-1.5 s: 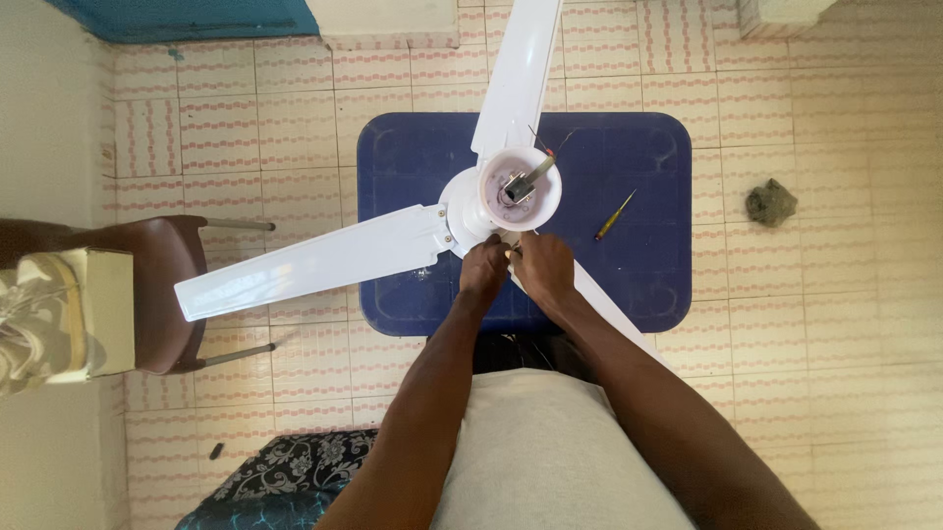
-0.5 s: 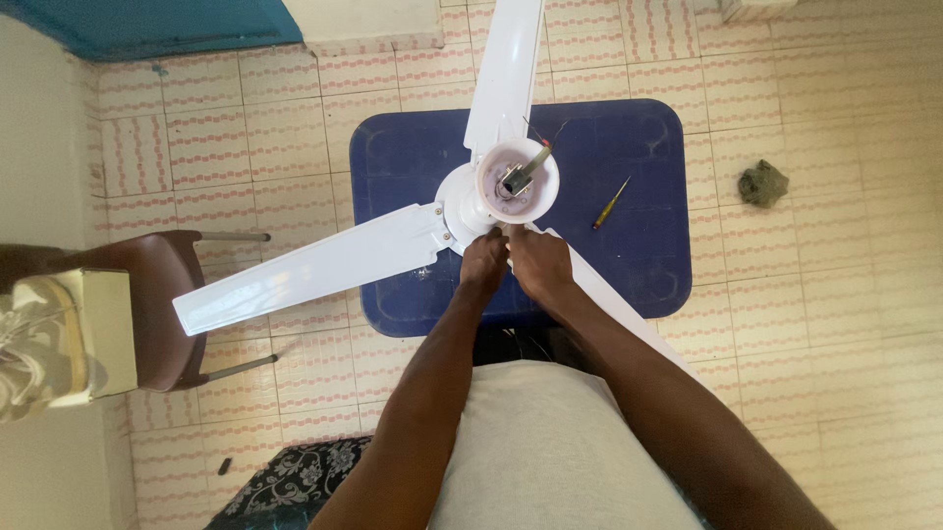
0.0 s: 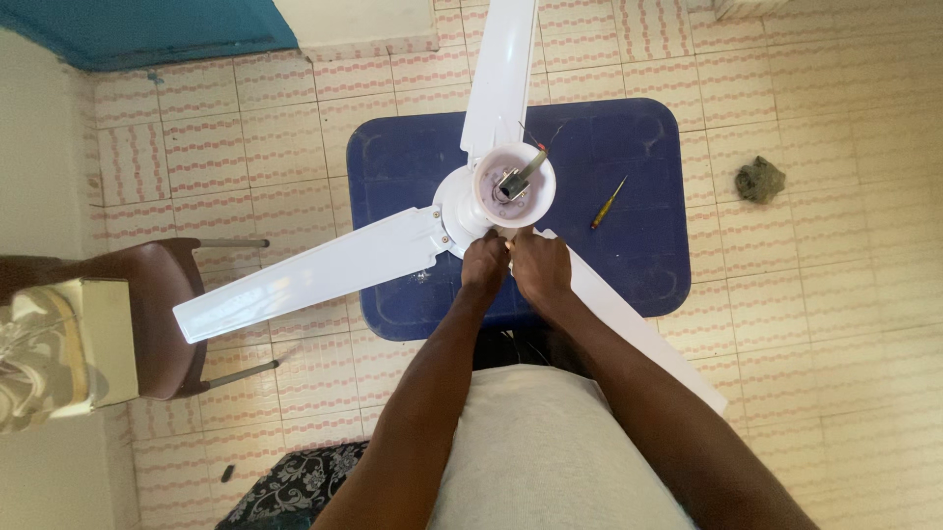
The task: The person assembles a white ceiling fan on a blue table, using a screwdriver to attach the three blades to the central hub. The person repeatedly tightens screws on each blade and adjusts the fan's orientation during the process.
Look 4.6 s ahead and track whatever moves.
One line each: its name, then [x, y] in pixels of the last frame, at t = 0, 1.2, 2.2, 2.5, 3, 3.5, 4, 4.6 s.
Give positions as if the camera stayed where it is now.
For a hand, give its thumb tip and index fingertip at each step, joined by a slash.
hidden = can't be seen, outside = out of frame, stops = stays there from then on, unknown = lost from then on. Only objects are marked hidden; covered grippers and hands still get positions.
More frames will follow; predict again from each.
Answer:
screwdriver with thick black and yellow handle: [510, 244] [527, 225] [522, 228] [521, 227] [520, 224] [519, 221] [521, 232] [524, 243]
left hand: [505, 249]/[503, 252] [509, 248]/[509, 234] [508, 233]/[509, 233] [508, 232]/[508, 236] [505, 234]/[507, 227] [512, 231]/[514, 228] [515, 233]/[511, 227] [509, 239]/[510, 234]
right hand: [511, 247]/[528, 235] [528, 227]/[541, 220] [520, 231]/[526, 220] [526, 235]/[531, 228] [518, 221]/[529, 222] [525, 228]/[532, 211] [527, 233]/[533, 224] [537, 238]/[532, 228]

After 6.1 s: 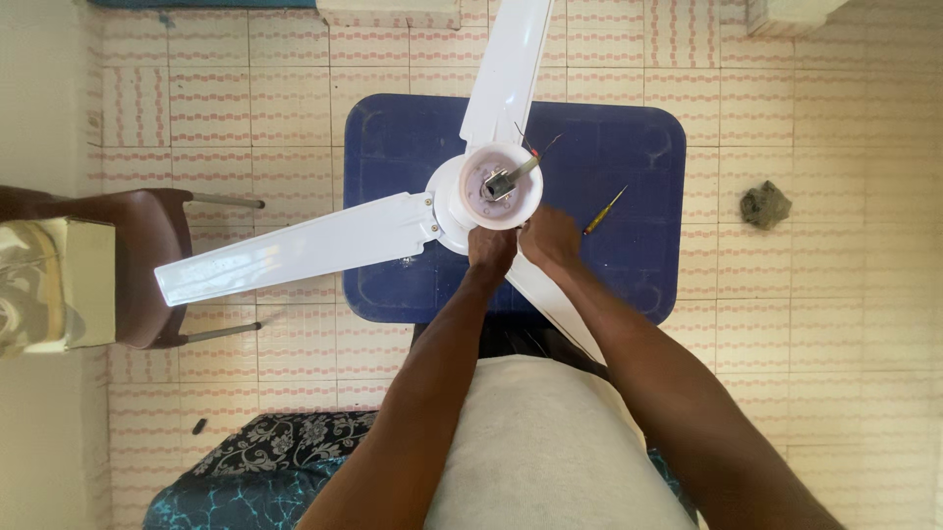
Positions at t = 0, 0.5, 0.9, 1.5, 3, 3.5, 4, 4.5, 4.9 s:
white three-blade ceiling fan: [474, 199] [478, 202] [487, 206] [497, 213] [499, 209] [498, 213] stops
screwdriver with thick black and yellow handle: hidden [555, 247] [554, 273] [583, 249] [509, 262] [598, 249] [611, 244] stops
left hand: [516, 229]/[516, 225] [432, 212]/[406, 197] [424, 212]/[404, 199] [449, 253]/[438, 257] [462, 256]/[442, 269] [461, 262]/[445, 277] [460, 263]/[436, 273] stops
right hand: [524, 222]/[531, 225] [549, 256]/[553, 261] [545, 275]/[539, 291] [573, 252]/[583, 256] [504, 264]/[512, 258] [613, 235]/[607, 250] [625, 231]/[618, 243] stops

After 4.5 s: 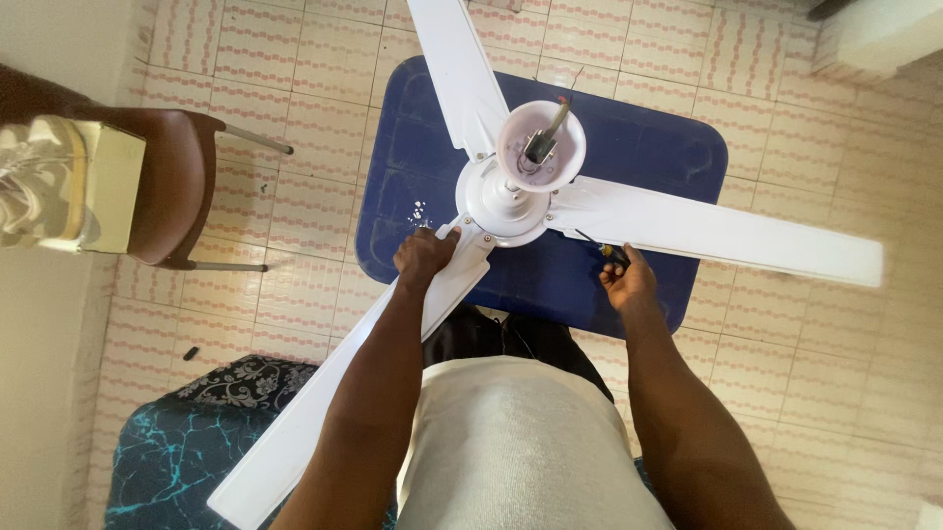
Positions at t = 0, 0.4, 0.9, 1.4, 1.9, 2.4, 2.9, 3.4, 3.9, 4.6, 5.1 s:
screwdriver with thick black and yellow handle: [609, 252] [608, 249] [603, 251] [621, 245] [617, 253] [617, 259] [621, 251] [572, 215] [556, 226] hidden hidden
left hand: [459, 230]/[430, 238] [455, 229]/[430, 236] [458, 230]/[435, 239] [454, 233]/[424, 240] [436, 227]/[413, 220] [517, 219]/[541, 223] [517, 218]/[538, 223] [526, 225]/[550, 226] [521, 223]/[547, 231] stops
right hand: [627, 244]/[622, 252] [625, 244]/[622, 245] [622, 244]/[619, 254] [634, 245]/[623, 249] [641, 247]/[632, 259] [642, 249]/[634, 261] [639, 242]/[637, 265] [573, 222]/[578, 212] [557, 228]/[565, 219] [543, 237]/[552, 234] [536, 229]/[546, 226]

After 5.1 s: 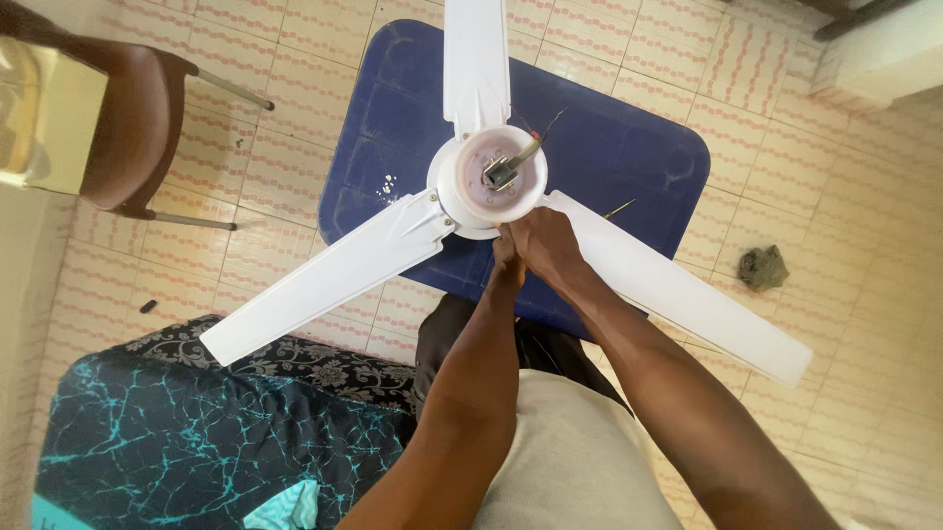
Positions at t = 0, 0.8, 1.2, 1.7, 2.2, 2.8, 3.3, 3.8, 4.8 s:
screwdriver with thick black and yellow handle: hidden [523, 225] [522, 223] [544, 202] hidden hidden hidden hidden hidden
right hand: [505, 223]/[515, 221] [525, 220]/[537, 209] [522, 228]/[534, 233] [541, 202]/[548, 203] [536, 193]/[542, 198] [542, 196]/[540, 191] [543, 190]/[547, 192] [539, 197]/[547, 202] [540, 202]/[545, 209]

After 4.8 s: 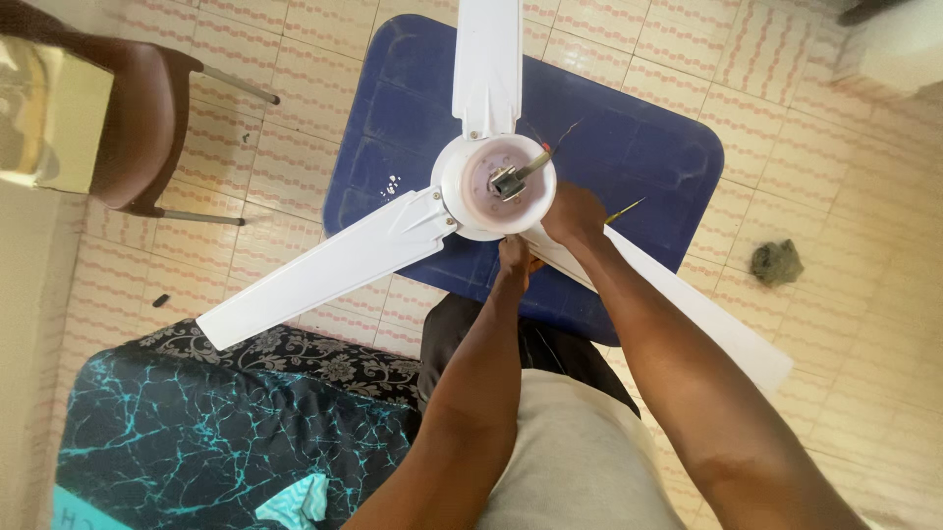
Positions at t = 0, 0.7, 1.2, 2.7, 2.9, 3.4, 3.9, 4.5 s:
left hand: [509, 220]/[530, 232] [508, 217]/[536, 231] [510, 219]/[534, 229] [521, 221]/[543, 233] [517, 225]/[540, 231] [526, 228]/[540, 235] [530, 226]/[546, 237] [521, 232]/[540, 242]
right hand: [546, 203]/[552, 210] [524, 229]/[537, 235] [513, 225]/[518, 224] [510, 216]/[519, 216] [508, 205]/[517, 207] [508, 208]/[515, 212] [511, 182]/[517, 189] [549, 240]/[542, 245]

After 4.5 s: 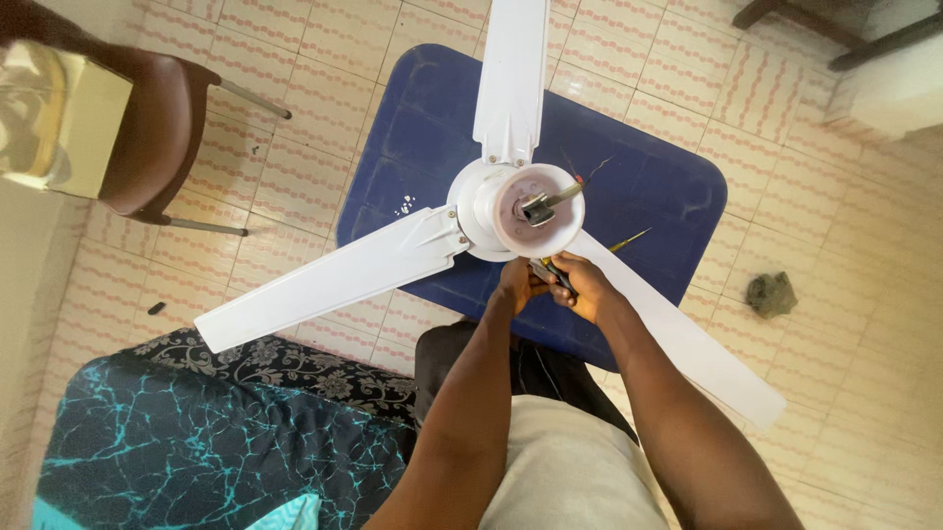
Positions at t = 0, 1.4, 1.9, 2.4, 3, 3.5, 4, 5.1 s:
white three-blade ceiling fan: [498, 209] [506, 192] stops
screwdriver with thick black and yellow handle: [553, 269] [486, 237] [478, 238] [477, 230] [468, 228] [466, 220] [464, 212] [464, 208]
left hand: [530, 250]/[548, 261] [414, 208]/[405, 213] [418, 204]/[394, 209] [415, 201]/[394, 207] stops
right hand: [558, 258]/[551, 263] [479, 245]/[485, 234] [469, 243]/[476, 235] [472, 238]/[478, 229] [471, 224]/[485, 230] [471, 222]/[482, 218] [471, 230]/[475, 239] [474, 227]/[477, 224]

